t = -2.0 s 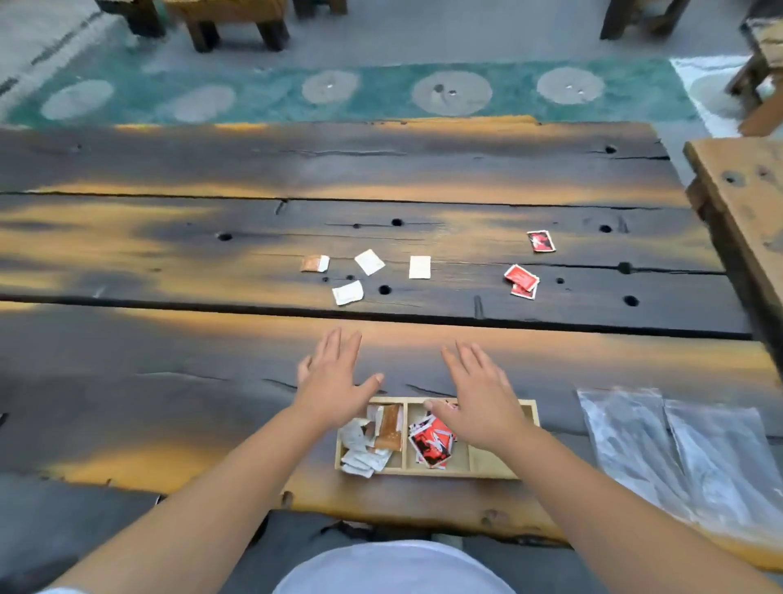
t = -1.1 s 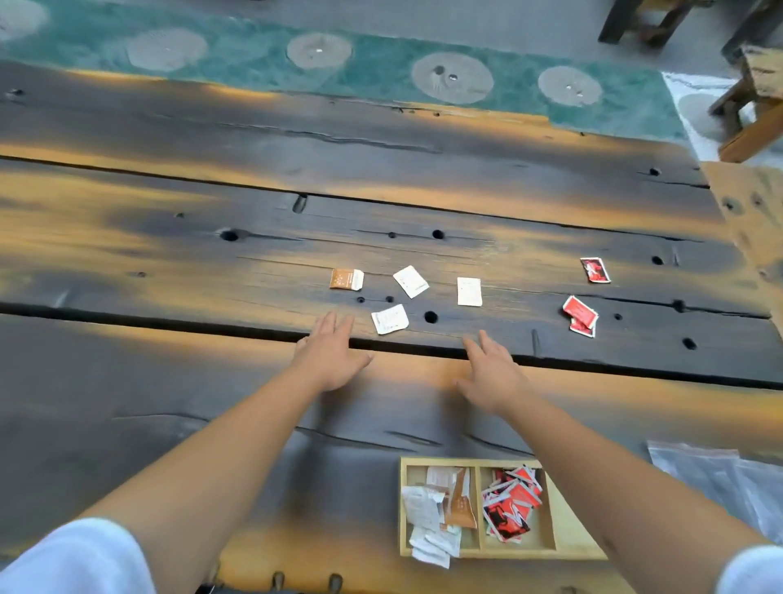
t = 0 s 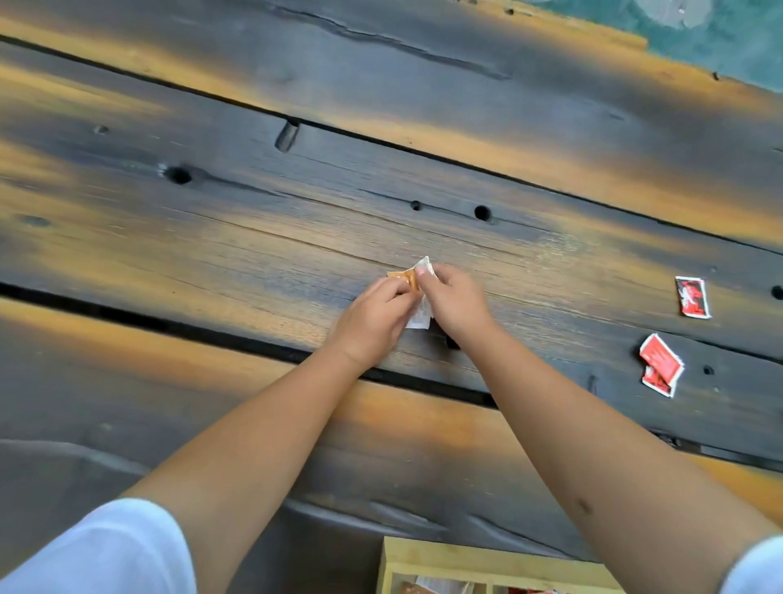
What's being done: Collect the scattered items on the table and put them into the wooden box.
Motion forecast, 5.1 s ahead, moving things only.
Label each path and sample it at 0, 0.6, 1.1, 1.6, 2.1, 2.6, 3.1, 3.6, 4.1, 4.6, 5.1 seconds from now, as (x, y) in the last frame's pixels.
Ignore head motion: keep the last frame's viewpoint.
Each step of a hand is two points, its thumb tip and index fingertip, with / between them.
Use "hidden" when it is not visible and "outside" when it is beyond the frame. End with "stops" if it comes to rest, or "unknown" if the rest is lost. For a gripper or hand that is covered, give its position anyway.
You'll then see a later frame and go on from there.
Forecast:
bunch of white and brown sachets: (416, 289) (411, 293) (435, 392) outside outside outside (430, 591) outside (393, 557) stops
left hand: (412, 306)/(415, 296) (405, 302)/(403, 265) (423, 405)/(434, 369) outside outside outside outside outside outside (693, 573)/(718, 483) (683, 426)/(681, 377)
right hand: (419, 272)/(417, 293) (412, 300)/(410, 273) (445, 411)/(440, 377) outside outside outside outside outside outside outside (725, 345)/(722, 324)

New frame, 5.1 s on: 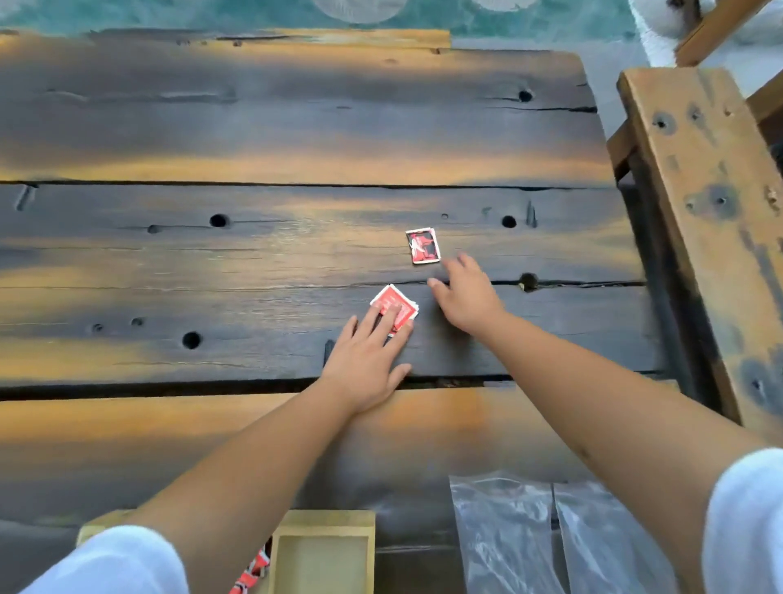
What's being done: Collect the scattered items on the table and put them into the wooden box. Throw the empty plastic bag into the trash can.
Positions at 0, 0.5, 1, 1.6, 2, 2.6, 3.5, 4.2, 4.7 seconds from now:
pair of red sachets: (394, 307) (397, 307) (399, 308) (360, 404) (225, 573) (229, 585) (221, 585) stops
red and black sachet: (423, 246) (417, 257) (393, 319) (351, 429) (239, 572) outside hidden hidden hidden
clear zip bag: (612, 541) (612, 541) (612, 541) (612, 541) (612, 541) (612, 541) (612, 541) (612, 541) (598, 534)
left hand: (409, 364)/(408, 320) (405, 365)/(405, 325) (396, 361)/(401, 331) (335, 419)/(332, 398) (210, 591)/(210, 577) outside/(192, 589) outside outside outside
right hand: (432, 281)/(444, 263) (414, 258)/(425, 241) (401, 307)/(415, 303) (360, 415)/(358, 404) (232, 583)/(236, 568) outside outside outside outside

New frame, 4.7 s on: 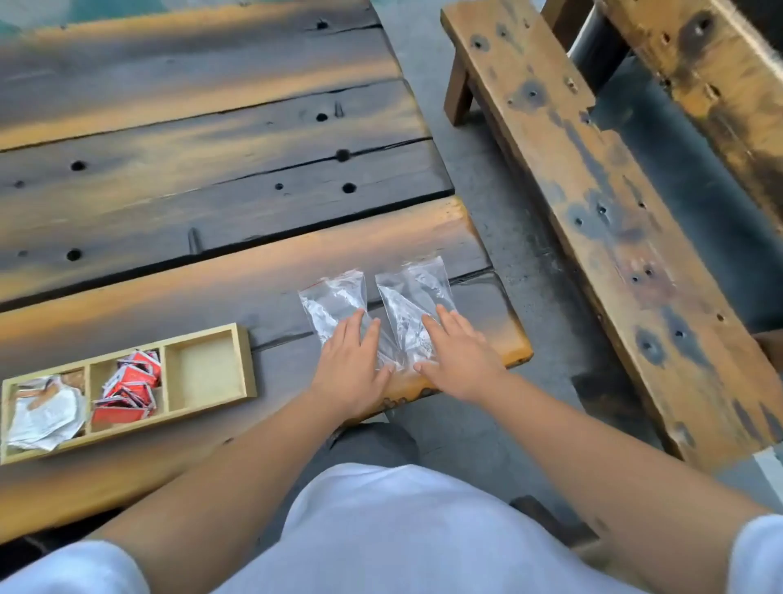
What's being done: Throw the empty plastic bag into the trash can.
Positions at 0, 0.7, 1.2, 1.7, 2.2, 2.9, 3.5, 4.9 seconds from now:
clear zip bag: (345, 316) (345, 316) (345, 316) (345, 316) (345, 327) (360, 321) (349, 326) (364, 297)
clear zip bag: (418, 306) (427, 318) (433, 313) (401, 319) (349, 328) (366, 327) (353, 332) (359, 300)
left hand: (392, 360)/(374, 315) (429, 333)/(404, 300) (422, 352)/(409, 294) (388, 355)/(401, 369) (337, 373)/(324, 373) (350, 334)/(326, 303) (320, 315)/(313, 323) (338, 311)/(317, 293)
right hand: (416, 359)/(426, 310) (428, 308)/(419, 274) (431, 281)/(431, 271) (400, 269)/(409, 254) (342, 271)/(340, 263) (375, 353)/(357, 314) (367, 305)/(381, 294) (398, 293)/(381, 286)

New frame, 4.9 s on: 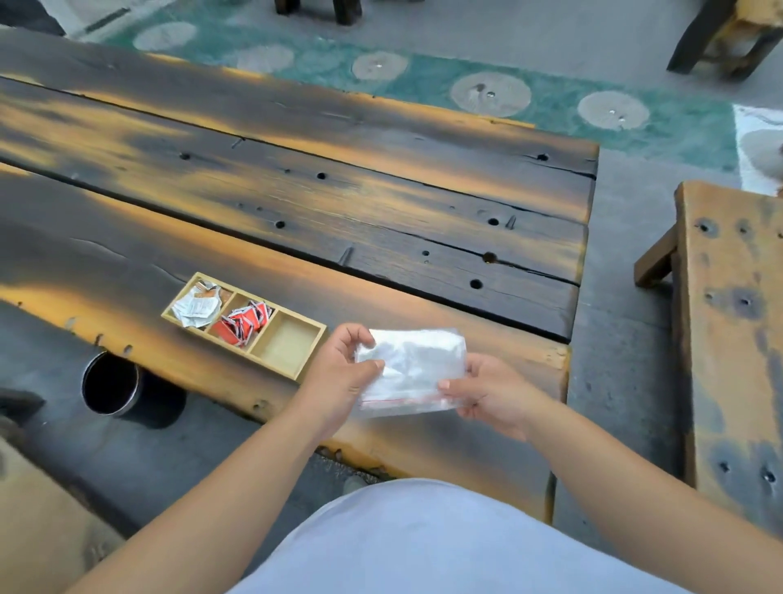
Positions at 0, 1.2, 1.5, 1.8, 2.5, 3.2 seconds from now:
clear zip bag: (410, 370) (128, 478) (58, 483) (19, 429) (22, 375) (128, 388)
clear zip bag: (410, 370) (71, 506) outside outside outside (100, 380)
left hand: (380, 365)/(374, 342) (51, 562)/(42, 581) outside outside outside (81, 391)/(85, 397)
right hand: (434, 385)/(427, 370) (110, 488)/(117, 473) (20, 500)/(25, 483) outside (6, 348)/(8, 341) (117, 376)/(122, 372)

